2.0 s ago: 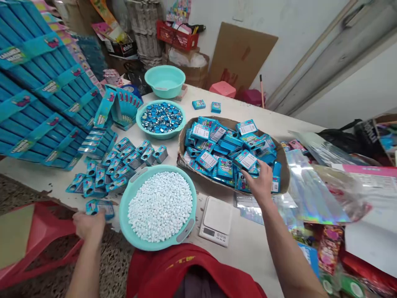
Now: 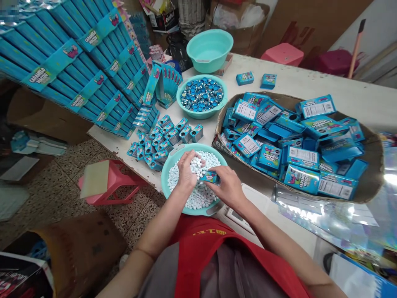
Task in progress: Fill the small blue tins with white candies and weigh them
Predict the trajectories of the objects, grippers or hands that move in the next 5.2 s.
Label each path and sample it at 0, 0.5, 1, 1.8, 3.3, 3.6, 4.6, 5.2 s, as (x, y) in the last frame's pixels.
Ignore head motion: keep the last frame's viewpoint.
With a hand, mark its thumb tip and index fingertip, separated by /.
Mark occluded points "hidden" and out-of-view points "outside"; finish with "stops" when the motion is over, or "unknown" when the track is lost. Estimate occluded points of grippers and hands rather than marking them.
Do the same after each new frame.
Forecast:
small blue candy tin: (208, 176) (211, 174) (209, 173) (218, 176) (206, 173) (206, 174) (207, 178) (222, 183)
right hand: (206, 180)/(208, 171) (205, 180)/(207, 170) (204, 178)/(207, 168) (218, 183)/(222, 172) (203, 178)/(207, 167) (200, 179)/(203, 170) (204, 182)/(207, 172) (225, 193)/(229, 180)

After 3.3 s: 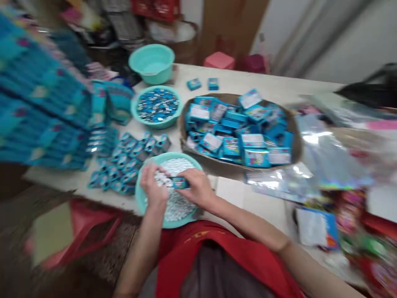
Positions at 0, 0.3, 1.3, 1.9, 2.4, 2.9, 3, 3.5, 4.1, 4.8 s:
small blue candy tin: (178, 182) (178, 183) (180, 186) (194, 187) (235, 192) (234, 192) (234, 192) (227, 185) (197, 182) (212, 184)
right hand: (174, 189)/(175, 177) (171, 191)/(171, 181) (175, 193)/(175, 181) (196, 197)/(197, 182) (236, 197)/(240, 187) (254, 192)/(253, 189) (252, 194)/(253, 191) (229, 192)/(232, 186) (193, 191)/(196, 180) (215, 192)/(216, 183)

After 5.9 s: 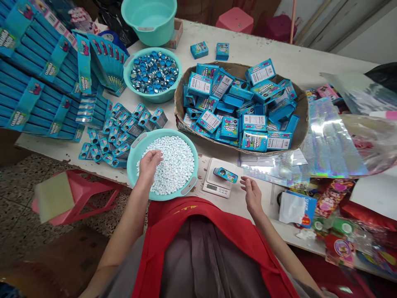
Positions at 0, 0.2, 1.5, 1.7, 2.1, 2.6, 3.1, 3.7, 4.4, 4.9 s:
small blue candy tin: (226, 175) (226, 175) (194, 159) (197, 156) (158, 119) (162, 118) (160, 121) stops
small blue candy tin: (254, 142) (254, 142) (254, 142) (254, 142) (254, 142) (251, 136) (219, 153) (188, 160) (174, 163) (175, 159)
left hand: (161, 152)/(161, 152) (166, 158)/(165, 155) (180, 153)/(184, 154) (171, 157)/(175, 149) (159, 127)/(150, 113) (162, 121)/(160, 114) (174, 146)/(171, 144) (160, 149)/(160, 154) (151, 142)/(154, 147) (157, 137)/(157, 142)
right hand: (248, 179)/(242, 178) (248, 179)/(241, 178) (192, 163)/(195, 156) (195, 160)/(198, 154) (229, 134)/(242, 122) (243, 136)/(253, 128) (225, 149)/(215, 145) (182, 164)/(188, 157) (169, 169)/(171, 159) (171, 166)/(172, 156)

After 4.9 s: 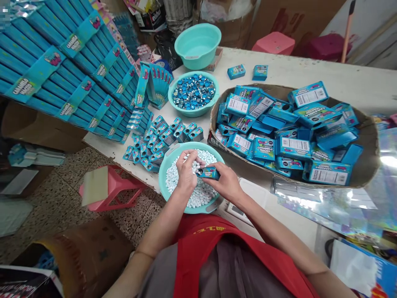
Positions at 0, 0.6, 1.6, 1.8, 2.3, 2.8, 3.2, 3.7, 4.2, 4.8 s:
small blue candy tin: (208, 173) (207, 173) (218, 171) (211, 173) (208, 175) (205, 173) (204, 173) (205, 171) (206, 173) (228, 176)
left hand: (197, 151)/(195, 154) (198, 150)/(197, 154) (194, 162)/(192, 162) (202, 162)/(197, 166) (191, 154)/(189, 157) (189, 148)/(189, 154) (186, 143)/(187, 152) (186, 142)/(188, 152) (185, 143)/(188, 153) (186, 147)/(189, 155)
right hand: (203, 179)/(205, 170) (203, 178)/(205, 169) (213, 178)/(218, 167) (208, 178)/(212, 168) (205, 180)/(206, 171) (200, 178)/(203, 168) (201, 177)/(204, 168) (201, 175)/(203, 166) (204, 176)/(205, 167) (225, 183)/(230, 172)

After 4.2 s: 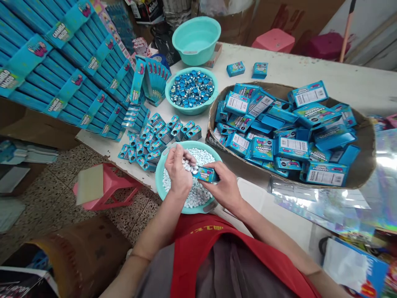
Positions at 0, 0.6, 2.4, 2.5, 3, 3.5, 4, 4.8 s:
small blue candy tin: (204, 175) (226, 178) (257, 199) stops
small blue candy tin: (262, 148) (262, 148) (214, 158) (202, 165) (211, 162) (203, 171) stops
left hand: (183, 143)/(186, 154) (184, 148)/(187, 155) (194, 156)/(195, 159) (195, 155)/(198, 157) (193, 155)/(193, 159) (185, 147)/(187, 151) (187, 147)/(190, 158) (185, 148)/(190, 154)
right hand: (202, 177)/(203, 168) (223, 185)/(228, 173) (209, 159)/(214, 148) (200, 166)/(206, 154) (207, 168)/(212, 157) (200, 176)/(203, 167) stops

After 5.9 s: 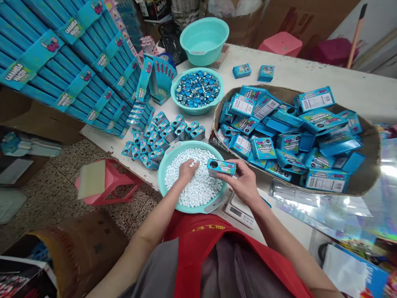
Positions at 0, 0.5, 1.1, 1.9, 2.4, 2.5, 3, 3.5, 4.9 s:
small blue candy tin: (264, 201) (264, 201) (264, 201) (264, 201) (264, 201) (264, 201) (264, 201) hidden (189, 118)
small blue candy tin: (221, 167) (206, 175) (203, 175) (206, 172) (209, 172) (211, 173) (207, 173) (252, 186) (255, 196)
left hand: (200, 162)/(195, 165) (190, 152)/(189, 156) (190, 149)/(189, 154) (194, 147)/(197, 158) (183, 144)/(189, 158) (184, 145)/(190, 159) (193, 151)/(198, 161) (202, 163)/(202, 161) (192, 119)/(190, 113)
right hand: (217, 174)/(223, 165) (204, 179)/(207, 171) (204, 179)/(204, 171) (207, 177)/(207, 169) (206, 179)/(211, 168) (207, 179)/(212, 169) (205, 178)/(209, 169) (252, 194)/(258, 182) (290, 166)/(295, 157)

